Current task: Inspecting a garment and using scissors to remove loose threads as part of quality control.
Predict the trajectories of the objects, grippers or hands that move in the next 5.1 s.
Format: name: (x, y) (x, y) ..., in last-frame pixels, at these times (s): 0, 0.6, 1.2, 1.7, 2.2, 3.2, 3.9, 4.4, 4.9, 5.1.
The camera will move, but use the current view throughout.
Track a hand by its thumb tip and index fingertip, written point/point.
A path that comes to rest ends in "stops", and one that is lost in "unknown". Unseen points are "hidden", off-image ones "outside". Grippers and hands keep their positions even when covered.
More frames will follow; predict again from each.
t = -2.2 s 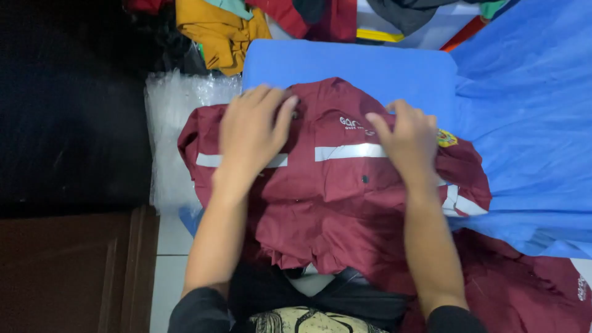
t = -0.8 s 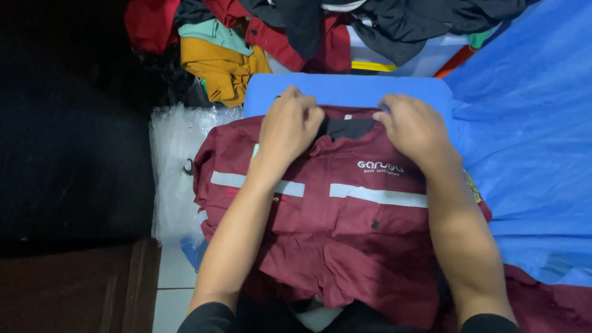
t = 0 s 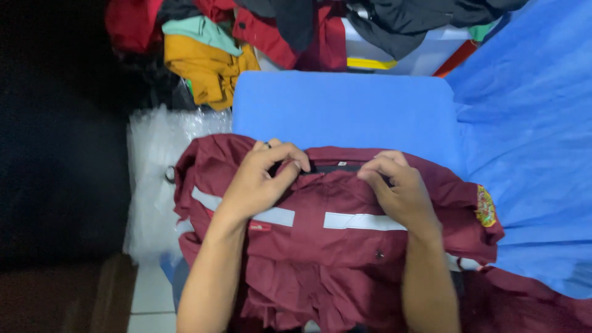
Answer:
maroon work shirt with reflective stripes: (324, 231) (323, 265) (329, 258) (322, 256) (375, 255) (323, 255) (330, 261) (327, 251) stops
black-handled scissors: (170, 174) (170, 174) (170, 174) (170, 174) (230, 151) (173, 168) (340, 179) (383, 191) (381, 210) (365, 196)
left hand: (300, 165)/(309, 169) (283, 218)/(294, 219) (350, 197)/(362, 189) (340, 189)/(344, 189) (216, 142)/(223, 138) (172, 177)/(171, 173) (341, 182)/(343, 182) (355, 193)/(349, 190) (339, 185)/(340, 184) (339, 187)/(341, 183)
right hand: (359, 172)/(361, 179) (384, 237)/(380, 230) (374, 201)/(367, 205) (361, 198)/(358, 192) (472, 206)/(478, 200) (380, 192)/(381, 192) (357, 203)/(361, 189) (403, 202)/(395, 186) (380, 207)/(393, 198) (360, 197)/(377, 203)

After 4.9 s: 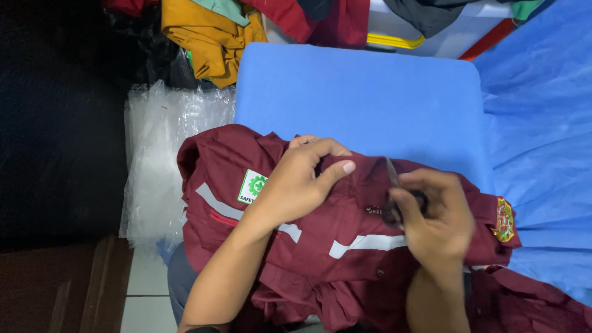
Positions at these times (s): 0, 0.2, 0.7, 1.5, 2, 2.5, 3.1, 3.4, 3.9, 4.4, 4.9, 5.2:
black-handled scissors: (398, 192) (380, 177) (380, 185) (388, 188) (389, 191) (387, 190) (385, 187) (391, 186) stops
left hand: (352, 165)/(352, 163) (352, 166)/(353, 162) (353, 172)/(353, 167) (354, 176)/(353, 172) (353, 173)/(356, 163) (353, 175)/(355, 164) (351, 175)/(355, 164) (350, 174)/(354, 164) (355, 171)/(356, 167) (350, 166)/(351, 166) (351, 166)/(338, 177) (355, 173)/(335, 178)
right hand: (396, 188)/(411, 179) (374, 178)/(392, 184) (386, 209)/(393, 190) (378, 213)/(408, 202) (393, 210)/(414, 208) (386, 208)/(408, 206) (385, 203)/(407, 205) (388, 208)/(410, 204) (395, 208)/(417, 206) (392, 206)/(417, 205) (394, 207)/(417, 204) (399, 209)/(424, 206)

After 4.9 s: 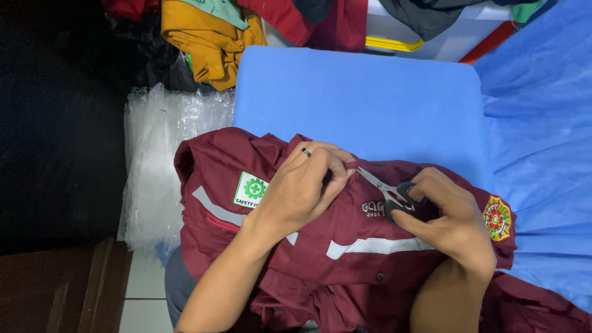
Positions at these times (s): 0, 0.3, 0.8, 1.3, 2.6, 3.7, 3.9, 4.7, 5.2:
maroon work shirt with reflective stripes: (331, 239) (332, 239) (335, 240) (333, 241) (333, 240) (330, 239) (329, 239) (332, 242) (335, 250)
black-handled scissors: (387, 191) (390, 193) (400, 193) (399, 195) (395, 197) (389, 198) (388, 198) (471, 158) (426, 162)
left hand: (348, 169)/(335, 180) (353, 177)/(332, 182) (353, 176)/(334, 173) (355, 185)/(353, 175) (347, 168)/(353, 169) (346, 163)/(342, 182) (344, 164)/(343, 180) (356, 183)/(351, 179) (369, 210)/(365, 174)
right hand: (393, 211)/(417, 208) (398, 213)/(424, 210) (406, 215)/(433, 216) (407, 218)/(431, 216) (406, 219)/(425, 215) (398, 219)/(421, 216) (398, 220)/(420, 216) (469, 198)/(423, 182) (378, 215)/(408, 187)

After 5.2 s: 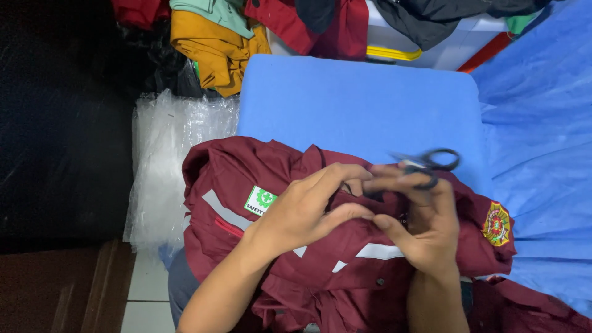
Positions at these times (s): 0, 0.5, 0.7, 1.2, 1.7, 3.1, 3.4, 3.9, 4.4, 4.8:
black-handled scissors: (423, 165) (384, 175) (389, 175) (402, 187) (400, 188) (409, 178) (408, 178) (406, 177) (405, 177) (412, 181)
left hand: (368, 211)/(364, 176) (327, 173)/(325, 189) (331, 182)/(328, 171) (332, 180)/(338, 189) (350, 186)/(349, 197) (337, 195)/(341, 192) (338, 189)/(335, 194) (337, 179)/(336, 191) (349, 198)/(335, 189) (345, 202)/(338, 198)
right hand: (377, 216)/(406, 188) (388, 184)/(401, 195) (389, 185)/(416, 206) (393, 194)/(423, 211) (393, 197)/(422, 213) (401, 186)/(429, 211) (400, 185)/(427, 210) (398, 184)/(424, 209) (397, 185)/(423, 210) (405, 189)/(424, 207)

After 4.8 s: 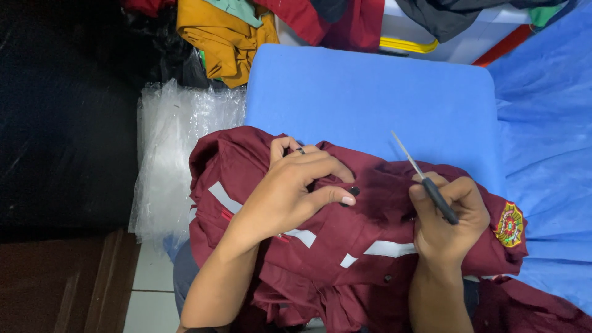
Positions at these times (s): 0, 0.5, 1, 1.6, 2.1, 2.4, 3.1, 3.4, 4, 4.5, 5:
black-handled scissors: (425, 179) (390, 172) (398, 172) (411, 178) (403, 206) (380, 191) (408, 182) (395, 177) (392, 182) (394, 182) (386, 190)
left hand: (356, 199)/(348, 195) (357, 200)/(349, 208) (352, 183)/(350, 184) (346, 178)/(347, 186) (342, 173)/(344, 180) (351, 187)/(353, 189) (363, 185)/(368, 180) (357, 184)/(363, 176) (355, 187)/(357, 186) (354, 190)/(360, 190) (350, 197)/(362, 190)
right hand: (416, 186)/(436, 205) (391, 184)/(398, 193) (386, 191)/(386, 186) (395, 181)/(400, 175) (381, 207)/(391, 203) (366, 201)/(373, 181) (375, 189)/(389, 184) (366, 192)/(378, 186) (363, 195)/(377, 177) (365, 194)/(379, 182) (362, 202)/(377, 174)

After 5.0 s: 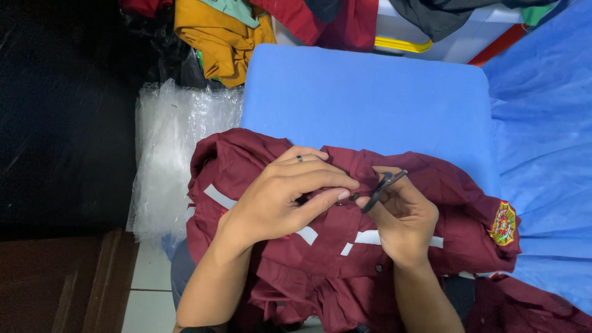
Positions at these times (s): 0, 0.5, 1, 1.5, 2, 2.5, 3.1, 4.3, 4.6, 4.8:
black-handled scissors: (382, 188) (370, 193) (396, 189) (385, 222) (380, 223) (381, 227) (443, 198) (449, 172) (440, 177) (442, 178)
left hand: (345, 194)/(356, 187) (340, 188)/(337, 195) (345, 189)/(345, 189) (343, 191)/(343, 192) (341, 192)/(341, 195) (345, 194)/(342, 195) (268, 152)/(275, 162) (306, 155)/(315, 160) (315, 160)/(308, 168) (333, 180)/(318, 172)
right hand: (358, 200)/(373, 172) (351, 206)/(361, 182) (388, 200)/(392, 191) (395, 248)/(426, 248) (391, 246)/(418, 246) (391, 251)/(423, 257) (494, 199)/(469, 232) (424, 183)/(477, 196) (428, 178)/(457, 214) (433, 177)/(457, 216)

